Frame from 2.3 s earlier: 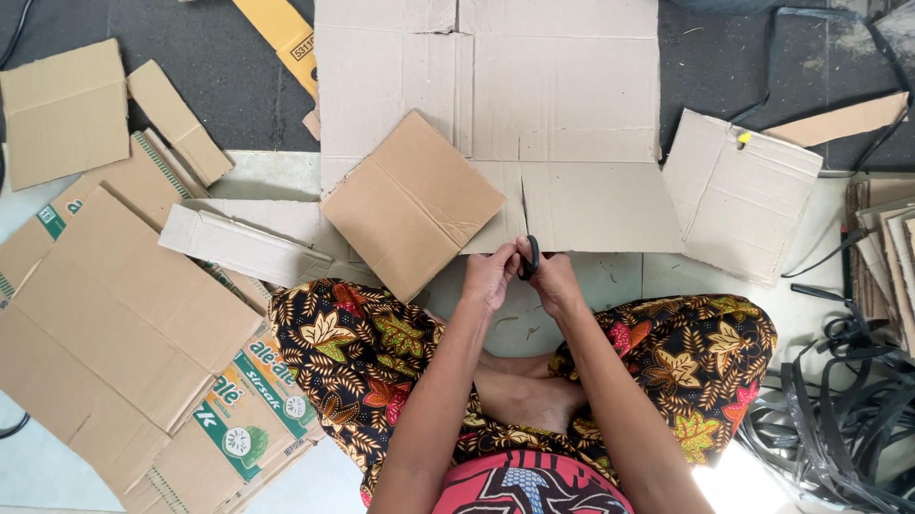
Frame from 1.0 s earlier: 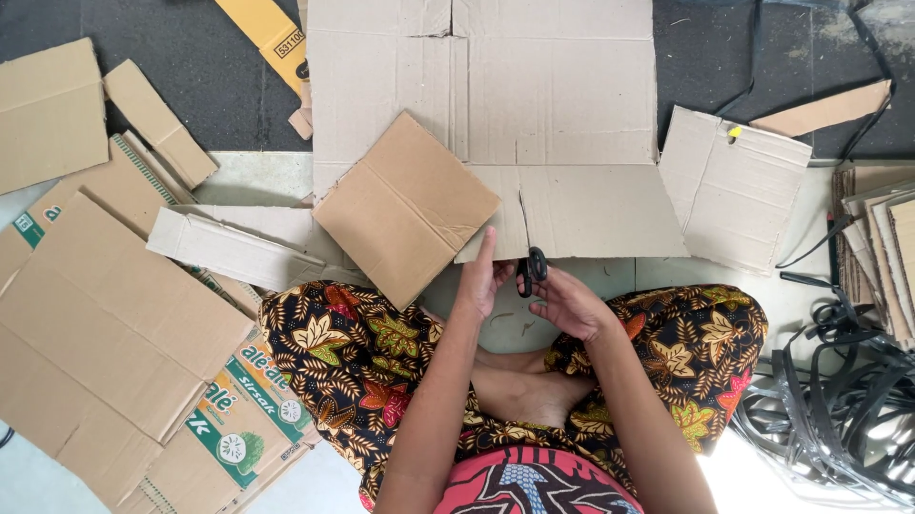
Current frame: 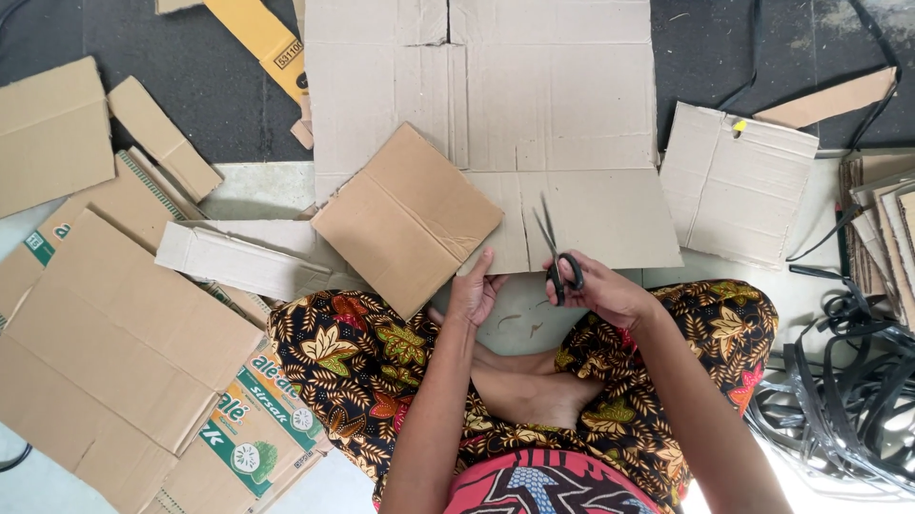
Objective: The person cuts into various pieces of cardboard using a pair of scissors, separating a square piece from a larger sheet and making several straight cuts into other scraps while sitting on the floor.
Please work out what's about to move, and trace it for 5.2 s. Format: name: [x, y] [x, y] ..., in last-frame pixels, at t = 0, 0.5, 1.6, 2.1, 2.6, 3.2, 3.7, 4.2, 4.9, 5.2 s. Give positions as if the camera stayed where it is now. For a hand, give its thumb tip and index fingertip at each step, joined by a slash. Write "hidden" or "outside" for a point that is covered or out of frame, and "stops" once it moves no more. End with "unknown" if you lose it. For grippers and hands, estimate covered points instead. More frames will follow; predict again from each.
black-handled scissors: [556, 257] [558, 255] [542, 228] [540, 223] [535, 205] [535, 201] [531, 185] [529, 177] stops
large pale cardboard sheet: [486, 131] [490, 131] [493, 125] [492, 125] [495, 115] [494, 114] [492, 110] [491, 112] [493, 118] [489, 120]
left hand: [491, 252]/[488, 242] [496, 252]/[493, 241] [503, 246]/[498, 237] [505, 244]/[496, 234] [510, 250]/[496, 241] [510, 248]/[497, 237] [508, 249]/[496, 239] [505, 259]/[494, 247] stops
right hand: [554, 259]/[545, 271] [557, 255]/[548, 270] [522, 216]/[530, 235] [524, 208]/[543, 228] [524, 200]/[542, 215] [524, 199]/[547, 204] [517, 178]/[541, 188] [510, 175]/[534, 184] [513, 167]/[542, 171] [510, 168]/[535, 173]

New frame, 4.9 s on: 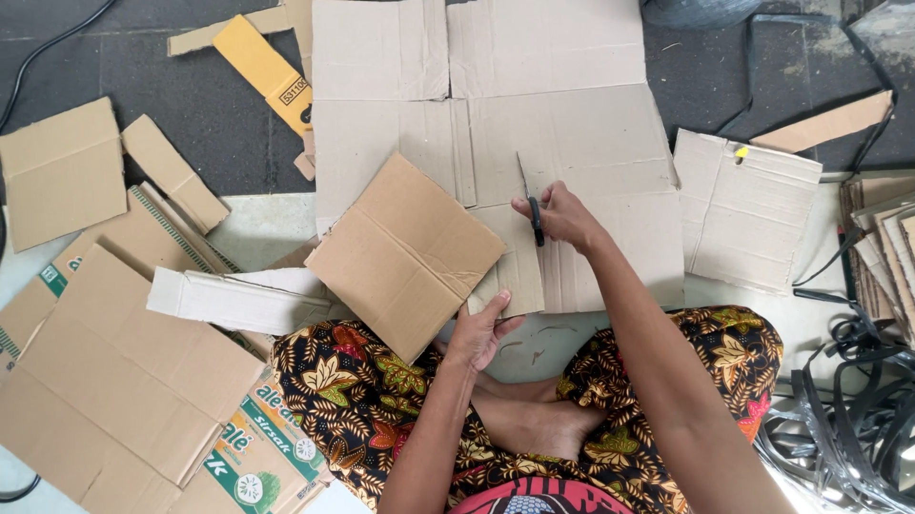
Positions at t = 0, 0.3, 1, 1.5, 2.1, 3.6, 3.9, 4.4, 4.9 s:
black-handled scissors: [532, 207] [528, 204] [638, 226] [678, 198] [767, 329] [585, 313] [526, 328] [564, 368] [529, 316]
large pale cardboard sheet: [493, 154] [489, 156] [472, 151] [522, 158] [719, 145] [509, 152] [501, 152] [505, 148] [493, 153]
left hand: [508, 292]/[498, 279] [507, 295]/[496, 281] [483, 274]/[479, 269] [457, 316]/[476, 296] [434, 171]/[490, 149] [465, 275]/[450, 258] [479, 277]/[463, 257] stops
right hand: [514, 202]/[543, 203] [511, 202]/[537, 204] [605, 231]/[643, 225] [638, 225]/[683, 194] [690, 310]/[770, 318] [534, 335]/[560, 309] [502, 320]/[519, 301] [558, 404]/[554, 382] [520, 349]/[521, 340]

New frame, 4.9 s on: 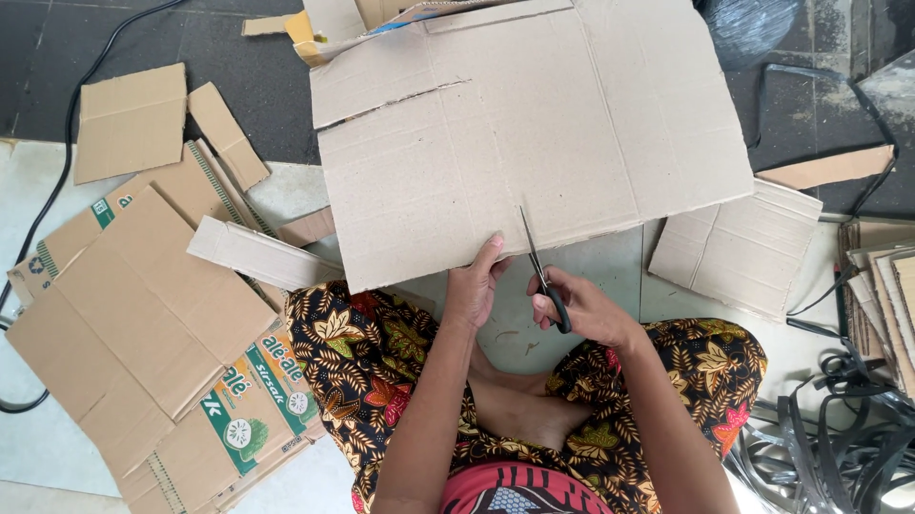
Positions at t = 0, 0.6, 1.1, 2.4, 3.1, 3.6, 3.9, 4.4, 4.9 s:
black-handled scissors: [540, 274] [540, 273] [539, 274] [535, 256] [527, 263] [561, 353] [621, 241] [567, 257] [577, 263]
large pale cardboard sheet: [526, 136] [529, 135] [530, 135] [526, 135] [518, 136] [489, 139] [508, 151] [513, 161] [513, 158]
left hand: [503, 245]/[485, 229] [519, 256]/[504, 238] [517, 240]/[502, 228] [505, 240]/[479, 230] [508, 236]/[489, 226] [492, 230]/[488, 226] [500, 239]/[479, 234] [490, 261]/[488, 255] [491, 266]/[501, 261]
right hand: [529, 299]/[530, 298] [527, 296]/[526, 293] [523, 301]/[525, 294] [513, 270]/[524, 280] [503, 261]/[515, 281] [550, 375]/[555, 379] [567, 277]/[578, 241] [565, 266]/[539, 259] [551, 286]/[557, 256]

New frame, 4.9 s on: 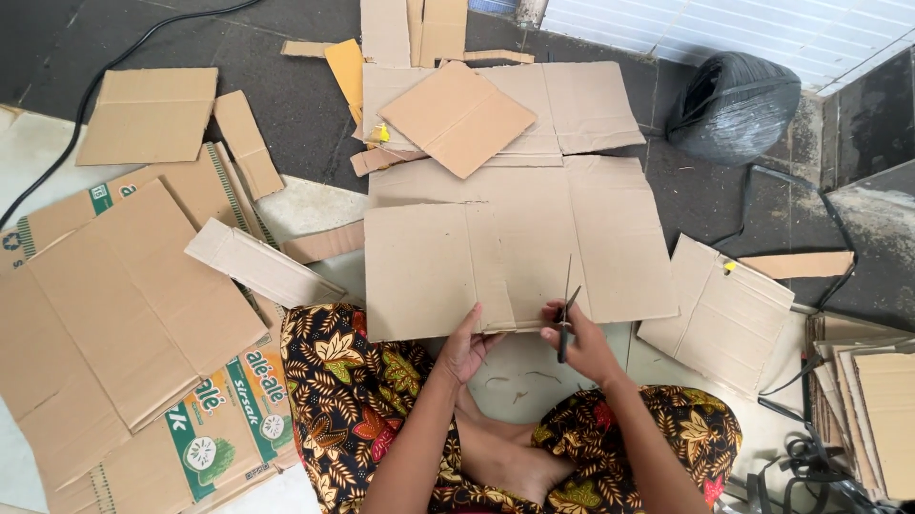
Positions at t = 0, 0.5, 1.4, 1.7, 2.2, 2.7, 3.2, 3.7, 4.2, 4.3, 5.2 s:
black-handled scissors: [565, 314] [539, 336] [579, 268] [602, 318] [573, 306] [561, 299] [546, 280] [542, 273] [540, 266] [541, 258] [540, 253]
large pale cardboard sheet: [515, 207] [516, 204] [537, 190] [531, 198] [535, 200] [536, 198] [541, 194] stops
left hand: [480, 305]/[490, 302] [487, 305]/[500, 306] [520, 265]/[506, 260] [511, 286]/[492, 272] [514, 296]/[493, 276] [521, 302]/[505, 285] [525, 299]/[508, 280] [523, 286]/[507, 275] [524, 282]/[518, 278] [527, 286]/[520, 282] [528, 301]/[527, 300]
right hand: [538, 333]/[546, 305] [522, 353]/[534, 317] [555, 287]/[561, 263] [591, 332]/[575, 326] [574, 289]/[559, 322] [560, 281]/[549, 310] [538, 276]/[538, 294] [531, 269]/[549, 277] [529, 258]/[546, 268] [531, 252]/[549, 266] [529, 245]/[547, 258]

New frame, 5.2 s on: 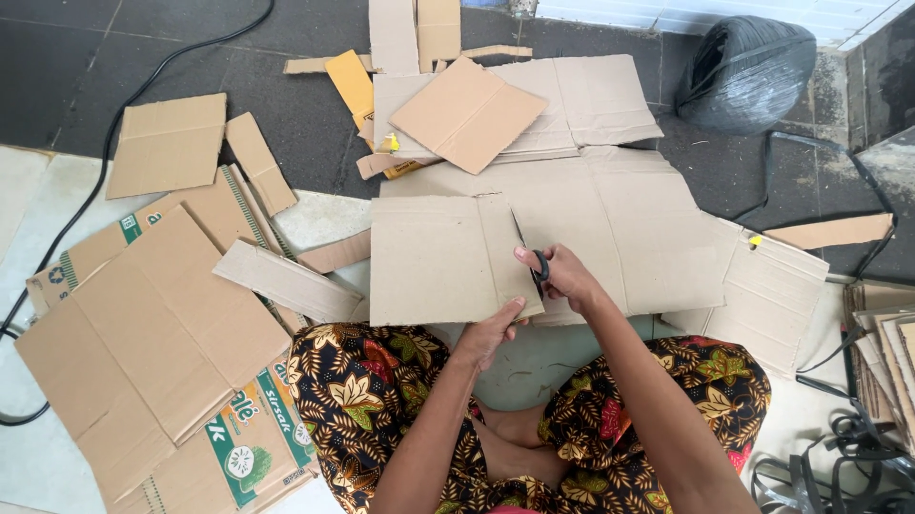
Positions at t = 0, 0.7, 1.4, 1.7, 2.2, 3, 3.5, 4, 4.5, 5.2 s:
black-handled scissors: [530, 257] [531, 260] [530, 257] [530, 255] [530, 245] [534, 244] [547, 266] [564, 288] [584, 285] [668, 274]
large pale cardboard sheet: [532, 193] [539, 199] [541, 197] [544, 198] [548, 202] [562, 205] [565, 190] [565, 190] [564, 177] [592, 94]
brown cardboard square: [467, 114] [467, 114] [467, 114] [467, 114] [467, 114] [467, 114] [467, 114] [467, 114] [467, 114] [490, 118]
pale cardboard square: hidden hidden hidden hidden hidden [468, 291] [481, 295] [477, 284] [504, 309] [572, 242]
left hand: [523, 305]/[522, 304] [529, 317]/[529, 313] [527, 321]/[531, 325] [528, 323]/[531, 327] [531, 331]/[534, 336] [539, 339]/[542, 347] [536, 330]/[565, 368] [502, 239]/[513, 227] [500, 226]/[512, 214] [473, 167]/[447, 186]
right hand: [517, 250]/[539, 260] [516, 252]/[542, 256] [511, 248]/[535, 255] [512, 244]/[535, 252] [512, 238]/[537, 244] [515, 235]/[536, 244] [531, 267]/[542, 272] [539, 300]/[556, 287] [566, 301]/[576, 284] [637, 276]/[650, 268]

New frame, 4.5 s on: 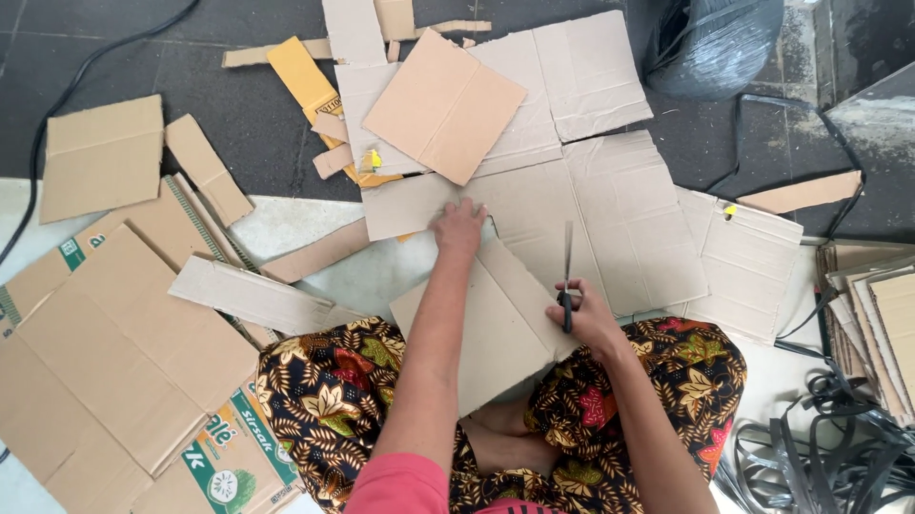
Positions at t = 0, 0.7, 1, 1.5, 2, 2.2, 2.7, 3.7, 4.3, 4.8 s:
black-handled scissors: [566, 290] [654, 270] [667, 262] [687, 254] [695, 278] [720, 266] [704, 256] [691, 158] [708, 124] [679, 201]
large pale cardboard sheet: [536, 178] [551, 117] stops
brown cardboard square: [445, 106] [451, 114] [453, 102] [492, 222] [546, 272] [591, 316] [605, 314] [570, 215] [522, 159] [553, 337]
pale cardboard square: [483, 321] [551, 242] [561, 236] [562, 229] [564, 226] [585, 263] [570, 255] [550, 184] [500, 126] [514, 243]
left hand: [473, 228]/[485, 213] [439, 166]/[414, 187] [460, 169]/[421, 189] [456, 243]/[441, 228] [475, 263]/[475, 246] [483, 282]/[486, 253] [488, 270]/[482, 244] [449, 175]/[447, 172] [404, 152]/[399, 158] [463, 256]/[373, 237]
right hand: [548, 309]/[557, 288] [620, 274]/[634, 263] [633, 268]/[648, 257] [643, 264]/[666, 248] [632, 281]/[685, 259] [662, 268]/[700, 242] [633, 270]/[670, 252] [638, 179]/[652, 157] [659, 114]/[653, 117] [597, 217]/[645, 189]

